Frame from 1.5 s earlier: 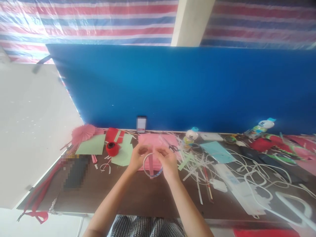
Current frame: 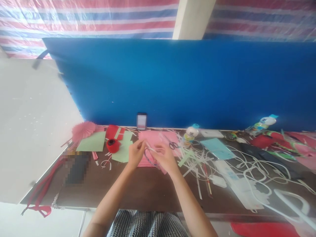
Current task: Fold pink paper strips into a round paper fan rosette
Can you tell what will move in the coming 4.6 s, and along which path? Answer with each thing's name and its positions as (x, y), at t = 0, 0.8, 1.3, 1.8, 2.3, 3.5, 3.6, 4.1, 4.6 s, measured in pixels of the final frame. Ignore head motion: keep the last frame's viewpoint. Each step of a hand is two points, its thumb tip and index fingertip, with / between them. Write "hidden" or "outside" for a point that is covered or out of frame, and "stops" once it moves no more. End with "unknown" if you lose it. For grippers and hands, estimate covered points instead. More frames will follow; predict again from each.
pleated pink paper strip: (154, 157) (144, 145) (144, 145) (144, 145) (144, 143) (139, 145) (139, 145) (136, 148) (130, 150)
roll of double-sided tape: (153, 155) (165, 156) (168, 154) (169, 153) (168, 154) (161, 163) (161, 163) (162, 164) (168, 159)
left hand: (146, 143)/(148, 140) (125, 133)/(125, 130) (124, 133)/(124, 131) (124, 133)/(126, 132) (126, 138)/(136, 136) (154, 151)/(150, 144) (154, 151)/(150, 145) (157, 154)/(150, 147) (151, 150)/(145, 148)
right hand: (152, 150)/(153, 146) (167, 158)/(156, 152) (169, 158)/(157, 151) (164, 157)/(158, 152) (165, 155)/(157, 151) (160, 155)/(158, 155) (160, 155)/(158, 155) (160, 156)/(158, 157) (166, 158)/(162, 155)

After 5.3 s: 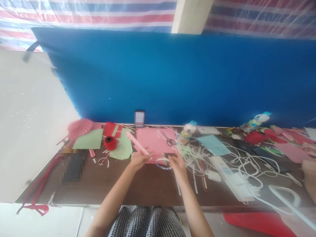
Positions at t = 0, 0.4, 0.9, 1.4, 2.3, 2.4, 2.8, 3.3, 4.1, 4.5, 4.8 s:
pleated pink paper strip: (139, 145) (147, 148) (156, 159) (157, 162) (160, 151) (160, 150) (158, 144) (156, 149) stops
roll of double-sided tape: (164, 163) (179, 159) hidden hidden hidden hidden hidden hidden hidden hidden hidden
left hand: (153, 155)/(149, 147) (153, 165)/(152, 149) (156, 183)/(163, 168) (154, 186)/(162, 175) (148, 157)/(149, 158) (147, 154)/(148, 155) (144, 151)/(146, 153) (144, 153)/(148, 155) (145, 155)/(145, 149) (146, 156)/(147, 150) (145, 156)/(148, 154)
right hand: (169, 155)/(171, 150) (175, 154)/(177, 153) (155, 155)/(154, 151) (159, 151)/(159, 150) (175, 140)/(175, 141) (175, 140)/(175, 141) (151, 154)/(148, 154) (147, 155)/(144, 157) (147, 158)/(145, 160) stops

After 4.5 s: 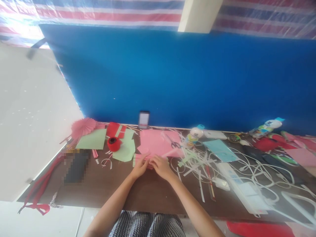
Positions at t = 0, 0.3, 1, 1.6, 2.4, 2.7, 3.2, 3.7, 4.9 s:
pleated pink paper strip: (162, 155) (162, 154) (162, 156) (161, 156) (159, 152) stops
left hand: (150, 159)/(151, 153) (150, 160)/(152, 157) (150, 161)/(154, 162) (150, 159)/(153, 161) (151, 162)/(152, 157) stops

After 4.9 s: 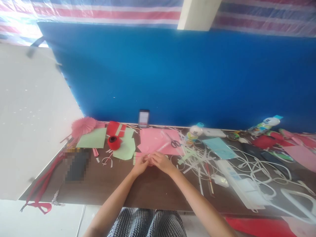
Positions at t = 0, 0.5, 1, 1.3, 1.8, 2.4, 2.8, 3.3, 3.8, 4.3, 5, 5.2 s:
pleated pink paper strip: (158, 151) (159, 153) (155, 148) (170, 155) (175, 159) (186, 165) (188, 166) (172, 172) (166, 174) (165, 177) (171, 168) (171, 168)
pleated pink paper strip: (142, 159) (142, 159) (142, 159) (142, 159) (142, 159) (152, 160) (153, 162) (159, 168) (160, 169) (156, 169) (150, 165) (150, 165)
left hand: (151, 159)/(151, 154) (150, 160)/(151, 156) (146, 157)/(148, 151) (154, 166)/(156, 162) (158, 170)/(159, 167) (154, 168)/(155, 160) (152, 164)/(154, 160) (155, 166)/(158, 168) (153, 164)/(156, 163) (156, 164)/(156, 160) (151, 159)/(155, 158) (149, 157)/(155, 159)
right hand: (151, 158)/(149, 160) (189, 146)/(188, 145) (200, 157)/(202, 154) (170, 159)/(167, 157) (174, 162)/(172, 159) (185, 165)/(186, 164) (186, 167)/(187, 166) (172, 171)/(168, 165) (166, 172)/(163, 169) (164, 171)/(163, 168) (171, 167)/(170, 164) (171, 167)/(170, 165)

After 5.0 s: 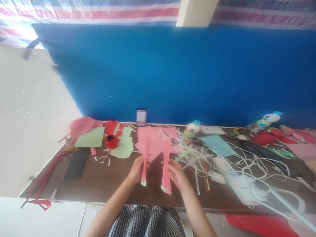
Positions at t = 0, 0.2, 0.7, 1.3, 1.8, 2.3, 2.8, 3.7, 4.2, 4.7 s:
pleated pink paper strip: (166, 165) (166, 165) (167, 164) (160, 160) (169, 159) (170, 162) (168, 168) (170, 166) (172, 167) (168, 169)
pleated pink paper strip: (146, 162) (145, 162) (151, 163) (151, 179) (152, 169) (152, 169) (153, 168) (155, 169) (156, 168) (154, 167)
left hand: (147, 156)/(151, 156) (144, 155)/(151, 156) (150, 161)/(151, 159) (155, 167)/(159, 164) (156, 166)/(155, 160) (154, 161)/(157, 159) (154, 161)/(155, 155) (154, 164)/(150, 145) (157, 163)/(152, 148) (157, 160)/(157, 162)
right hand: (167, 164)/(166, 161) (166, 164)/(165, 162) (167, 162)/(165, 158) (162, 157)/(160, 154) (169, 155)/(170, 154) (169, 159)/(169, 158) (167, 165)/(167, 162) (167, 167)/(170, 159) (167, 170)/(169, 161) (169, 169)/(168, 165)

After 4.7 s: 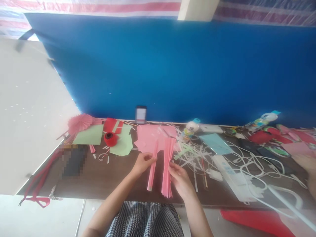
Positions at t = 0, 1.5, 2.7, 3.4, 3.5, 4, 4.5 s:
pleated pink paper strip: (167, 167) (167, 165) (162, 160) stops
pleated pink paper strip: (153, 165) (156, 159) (155, 156) (156, 156) stops
left hand: (157, 158)/(157, 160) (157, 166)/(160, 152) (156, 173)/(160, 154) (158, 176)/(159, 153) (159, 177)/(160, 153) (158, 179)/(159, 152) (159, 180)/(159, 152)
right hand: (168, 167)/(167, 163) (166, 173)/(166, 157) (162, 164)/(164, 153) (159, 164)/(162, 153) (159, 165)/(162, 153) (159, 165)/(162, 154) (159, 167)/(162, 157)

